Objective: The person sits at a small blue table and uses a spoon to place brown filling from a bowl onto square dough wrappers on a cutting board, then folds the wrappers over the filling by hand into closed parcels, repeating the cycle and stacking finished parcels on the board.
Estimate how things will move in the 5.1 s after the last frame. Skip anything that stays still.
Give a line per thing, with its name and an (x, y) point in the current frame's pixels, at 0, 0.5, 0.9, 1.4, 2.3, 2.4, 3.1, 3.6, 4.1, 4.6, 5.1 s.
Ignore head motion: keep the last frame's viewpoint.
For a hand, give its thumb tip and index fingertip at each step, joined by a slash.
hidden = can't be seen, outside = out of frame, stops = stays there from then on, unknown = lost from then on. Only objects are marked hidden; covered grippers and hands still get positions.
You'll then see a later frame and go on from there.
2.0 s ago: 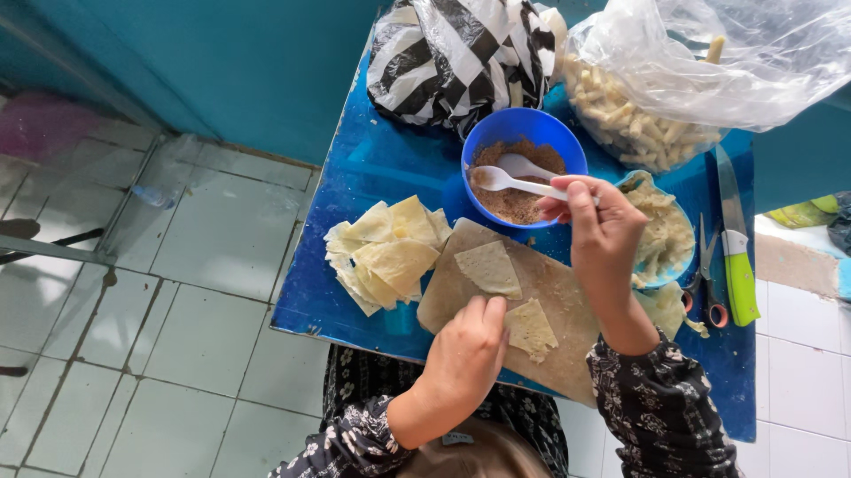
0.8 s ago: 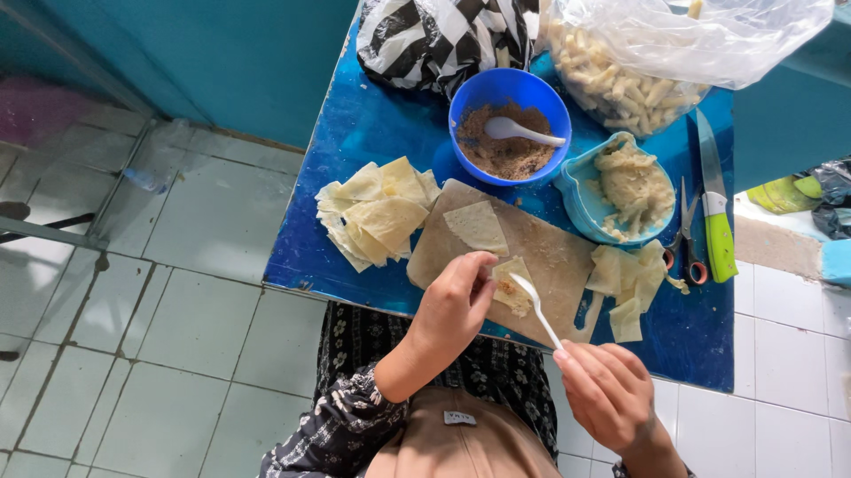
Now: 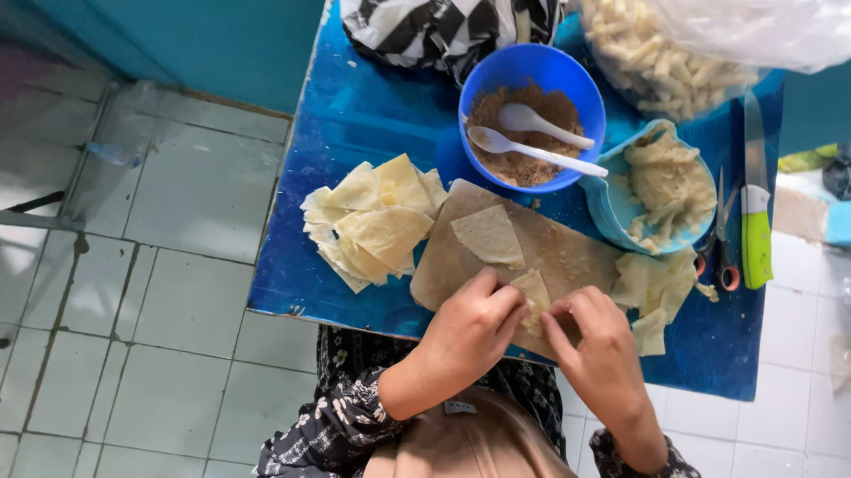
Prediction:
white plastic spoon: (532, 151) (532, 151) (532, 151) (532, 151) (532, 151) (532, 151) (532, 151) (532, 151) (532, 151) (532, 151) (528, 124)
pale dough wrapper: (531, 299) (528, 292) (529, 287) (526, 278) (525, 282) (524, 285) (521, 280) (526, 278) (545, 245) hidden hidden
pale dough wrapper: (489, 235) (489, 235) (489, 235) (489, 235) (489, 235) (489, 235) (489, 235) (489, 235) (489, 235) (503, 233) (539, 268)
left hand: (522, 313)/(516, 307) (523, 314)/(527, 289) (513, 315)/(515, 305) (511, 302)/(509, 293) (517, 310)/(518, 295) (514, 311)/(515, 299) (504, 299)/(518, 281) (514, 294)/(518, 254) (479, 233)/(472, 207) (481, 214)/(477, 207) (518, 241)/(521, 218)
right hand: (547, 319)/(559, 314) (541, 315)/(547, 300) (536, 326)/(534, 304) (525, 304)/(530, 292) (531, 309)/(532, 292) (529, 311)/(531, 295) (535, 298)/(534, 277) (534, 294)/(538, 273) (561, 254)/(565, 242) (745, 48)/(739, 54) (554, 137)/(554, 113)

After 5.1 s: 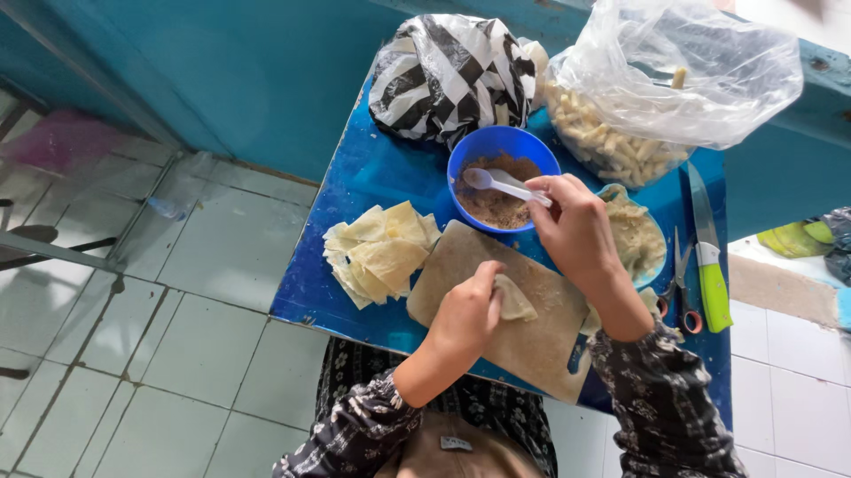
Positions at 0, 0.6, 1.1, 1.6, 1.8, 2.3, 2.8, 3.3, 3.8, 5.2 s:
white plastic spoon: (507, 187) (500, 201) (536, 243) (499, 322) (499, 322) (501, 202) stops
pale dough wrapper: (512, 299) (494, 303) (479, 305) (477, 307) (475, 306) (479, 303) (476, 296) stops
left hand: (504, 286)/(506, 266) (484, 301)/(481, 280) (464, 297)/(458, 280) (459, 302)/(459, 282) (462, 304)/(461, 284) (472, 309)/(471, 295) (477, 318)/(472, 310) (477, 317)/(481, 282) (475, 316)/(478, 309) (479, 302)/(474, 298)
right hand: (531, 200)/(531, 181) (521, 200)/(511, 196) (590, 250)/(570, 244) (534, 366)/(523, 347) (532, 372)/(519, 349) (512, 245)/(521, 228) (515, 318)/(516, 306) (496, 326)/(494, 310) (500, 337)/(493, 316) (496, 318)/(491, 305)

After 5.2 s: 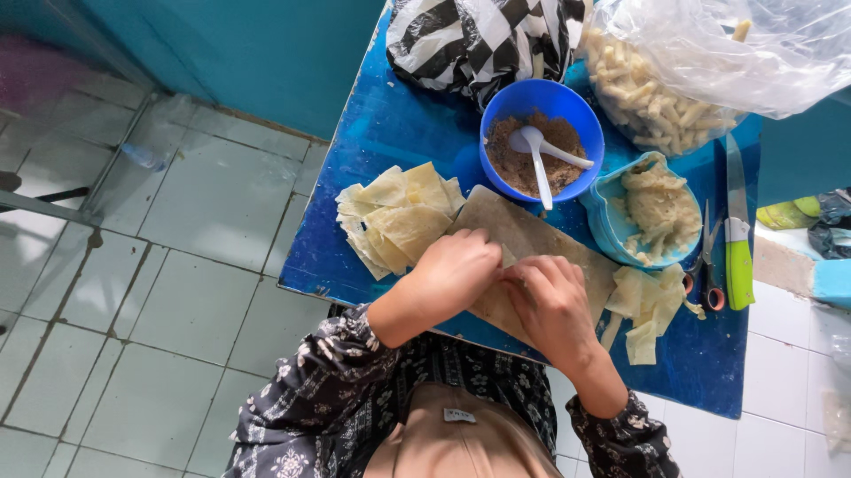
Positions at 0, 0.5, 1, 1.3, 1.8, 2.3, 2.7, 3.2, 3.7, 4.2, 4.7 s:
pale dough wrapper: (505, 263) (496, 280) (494, 280) (502, 285) (506, 281) (489, 259) (706, 129) hidden hidden hidden hidden
pale dough wrapper: hidden hidden hidden hidden hidden hidden hidden hidden (457, 180) (476, 300) (462, 352)
left hand: (493, 271)/(488, 267) (488, 306)/(494, 295) (476, 304)/(490, 276) (488, 297)/(503, 267) (487, 300)/(496, 264) (445, 257)/(428, 212) (444, 258)/(423, 214) (380, 244)/(376, 216) (396, 220)/(409, 206) (429, 283)/(469, 255) (452, 354)/(465, 329)
right hand: (511, 288)/(508, 275) (505, 303)/(503, 294) (504, 303)/(502, 289) (504, 300)/(503, 282) (515, 308)/(512, 282) (496, 269)/(498, 256) (707, 150)/(714, 147) (542, 206)/(533, 188) (463, 185)/(460, 177) (468, 317)/(479, 297) (461, 374)/(471, 364)

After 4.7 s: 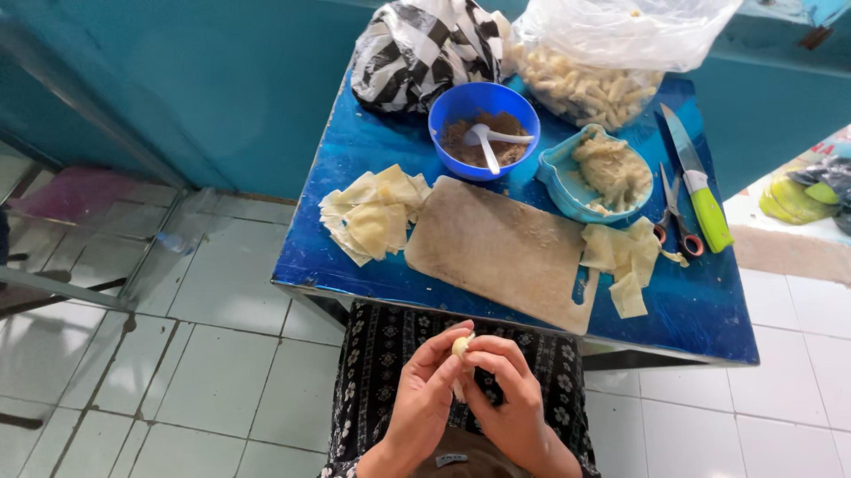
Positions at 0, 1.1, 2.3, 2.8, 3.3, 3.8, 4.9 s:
pale dough wrapper: (461, 349) (522, 310) (482, 233) (474, 229) (466, 225) (461, 214) (461, 214)
pale dough wrapper: hidden (432, 351) (458, 273) (470, 269) (442, 217) (465, 271) (488, 289)
left hand: (453, 355)/(463, 331) (413, 318)/(447, 317) (452, 253)/(467, 246) (466, 254)/(469, 245) (447, 214)/(452, 199) (455, 237)/(473, 224) (484, 299)/(483, 267)
right hand: (463, 371)/(468, 356) (530, 316)/(533, 306) (482, 268)/(478, 250) (491, 264)/(482, 253) (490, 234)/(493, 228) (488, 267)/(488, 262) (516, 288)/(510, 283)

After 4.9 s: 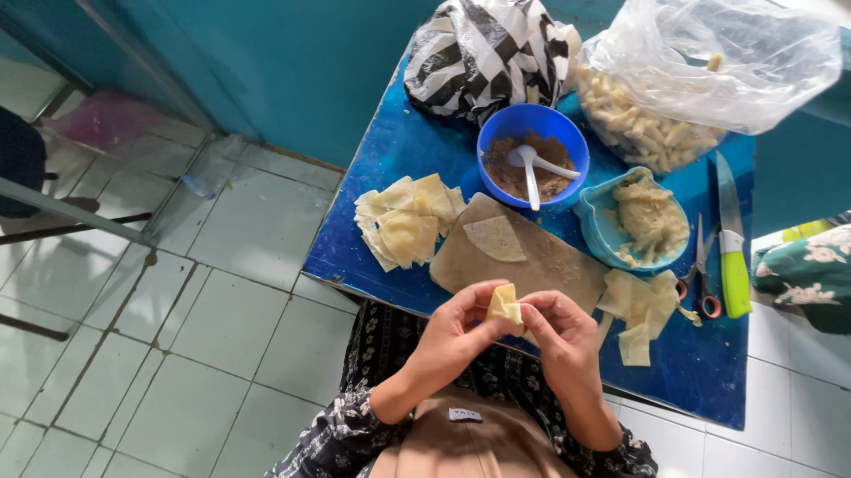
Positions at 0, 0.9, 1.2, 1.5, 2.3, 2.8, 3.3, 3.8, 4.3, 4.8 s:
pale dough wrapper: (504, 305) (489, 319) (482, 312) (505, 314) (546, 323) (532, 298) stops
pale dough wrapper: hidden hidden (555, 297) (615, 297) (615, 297) (611, 296) (632, 309) (575, 338) (756, 386) (614, 353)
left hand: (499, 318)/(503, 284) (479, 308)/(493, 299) (475, 305)/(491, 281) (492, 295)/(520, 282) (530, 317)/(537, 291) (551, 317)/(556, 303) (565, 326)/(584, 328) (565, 340)/(577, 334) (582, 333)/(594, 319) (588, 339)/(602, 333)
right hand: (531, 308)/(526, 302) (528, 316)/(520, 301) (581, 305)/(584, 298) (585, 321)/(592, 313) (573, 329)/(579, 320) (621, 317)/(626, 307) (627, 329)/(634, 327) (590, 351)/(584, 329) (762, 395)/(744, 396) (621, 369)/(614, 357)

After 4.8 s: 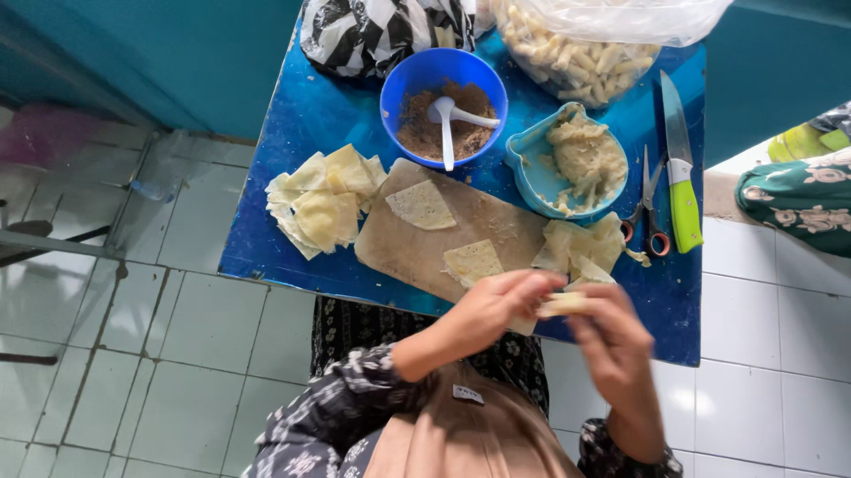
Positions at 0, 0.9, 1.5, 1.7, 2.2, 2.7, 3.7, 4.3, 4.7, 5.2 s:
white plastic spoon: (447, 131) (447, 131) (447, 131) (447, 131) (447, 131) (447, 131) (444, 92) (467, 121) (481, 129) (500, 130)
pale dough wrapper: (472, 263) (488, 268) (494, 268) stops
left hand: (541, 292)/(556, 283) (477, 266)/(480, 248) (488, 261)/(472, 247) (488, 260)/(472, 241) (483, 259)/(468, 246) (489, 257)/(469, 250) (491, 264)/(471, 256) (484, 264)/(468, 261) stops
right hand: (578, 317)/(571, 306) (544, 244)/(544, 221) (548, 241)/(555, 233) (512, 253)/(512, 239) (536, 276)/(502, 236) (590, 236)/(588, 179) (465, 102)/(465, 96) (505, 103)/(494, 110) (533, 102)/(518, 113) (556, 106)/(540, 120)

